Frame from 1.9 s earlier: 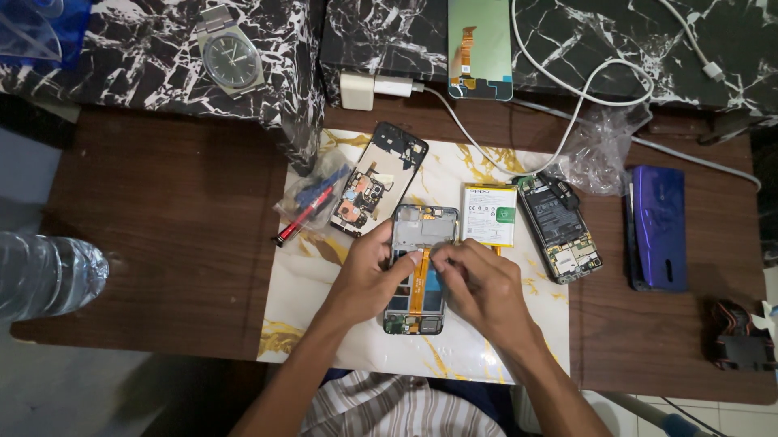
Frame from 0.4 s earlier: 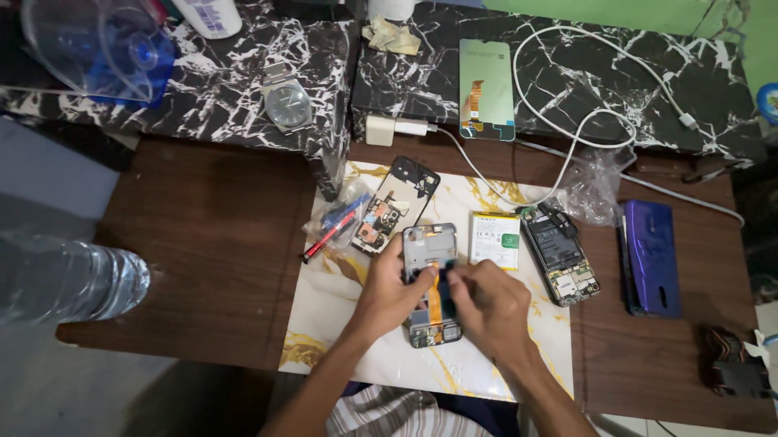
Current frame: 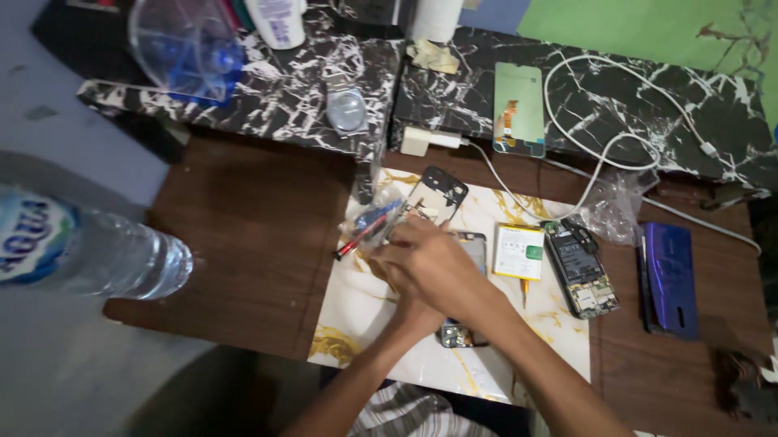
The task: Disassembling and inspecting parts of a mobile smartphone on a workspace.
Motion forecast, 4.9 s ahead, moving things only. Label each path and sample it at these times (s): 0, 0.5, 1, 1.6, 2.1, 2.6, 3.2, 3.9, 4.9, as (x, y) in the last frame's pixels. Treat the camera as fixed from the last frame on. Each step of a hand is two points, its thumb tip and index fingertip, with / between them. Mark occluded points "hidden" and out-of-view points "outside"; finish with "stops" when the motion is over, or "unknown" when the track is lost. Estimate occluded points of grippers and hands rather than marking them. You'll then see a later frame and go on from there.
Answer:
opened phone chassis with orange flex cable: (466, 289) (462, 291) (459, 311) (460, 303) (458, 301) (463, 301) (462, 303) (461, 302) (452, 304)
red precision screwdriver: (362, 237) (387, 234) (420, 230) (527, 261) (531, 272) (536, 294) (534, 308) (534, 297) (527, 296)
left hand: (463, 273)/(448, 236) (469, 283)/(441, 226) (462, 280)/(444, 239) (464, 283)/(462, 248) (463, 282)/(459, 245) (463, 278)/(451, 250) (462, 279)/(447, 256) (460, 281)/(449, 256) (465, 279)/(453, 251)
right hand: (391, 271)/(376, 253) (347, 261)/(339, 249) (433, 238)/(431, 227) (525, 260)/(516, 256) (507, 275)/(504, 274) (510, 289)/(506, 282) (504, 297)/(502, 285) (507, 289)/(501, 282) (499, 292)/(494, 285)

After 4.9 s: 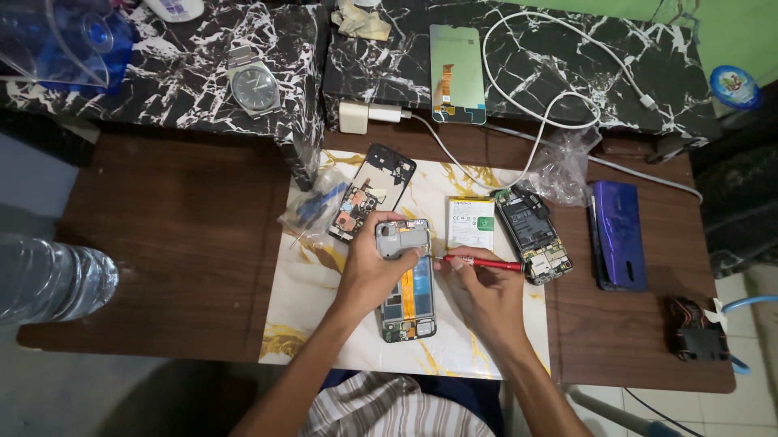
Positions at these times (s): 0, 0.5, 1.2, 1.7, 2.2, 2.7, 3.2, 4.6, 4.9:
red precision screwdriver: (483, 262) (495, 241) (442, 249) (436, 236) (436, 236) (436, 236) (436, 236) (478, 255) (477, 258)
right hand: (454, 261)/(449, 255) (467, 248)/(464, 263) (440, 271)/(460, 278) (433, 268)/(431, 251) (431, 265)/(432, 252) (434, 266)/(434, 256) (436, 273)/(439, 262) (455, 258)/(457, 248) (451, 260)/(449, 250)

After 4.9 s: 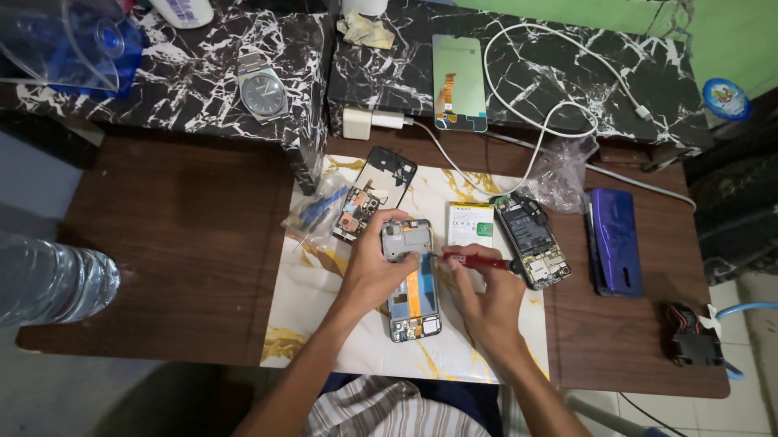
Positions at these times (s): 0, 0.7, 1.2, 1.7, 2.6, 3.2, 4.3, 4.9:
red precision screwdriver: (478, 261) (483, 251) (492, 249) (454, 253) (442, 296) hidden hidden hidden
right hand: (453, 263)/(451, 253) (459, 255)/(461, 250) (468, 250)/(470, 247) (447, 262)/(466, 262) (436, 269)/(434, 257) (434, 269)/(437, 258) (437, 289)/(446, 276) (442, 319)/(452, 305)

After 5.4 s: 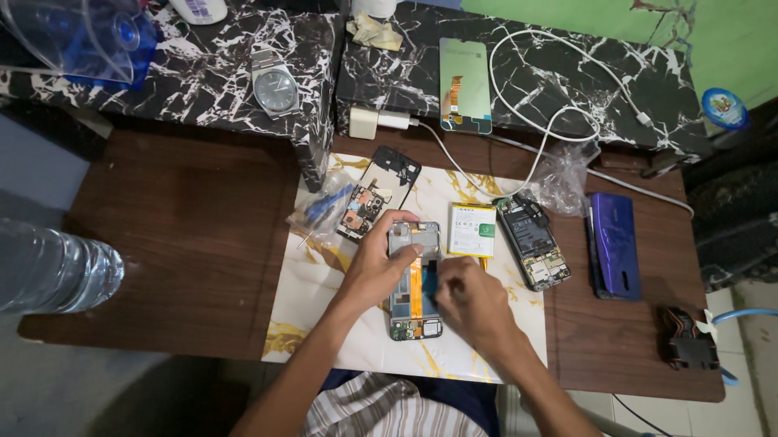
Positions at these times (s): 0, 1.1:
right hand: (438, 286)/(447, 277) (449, 318)/(446, 311)

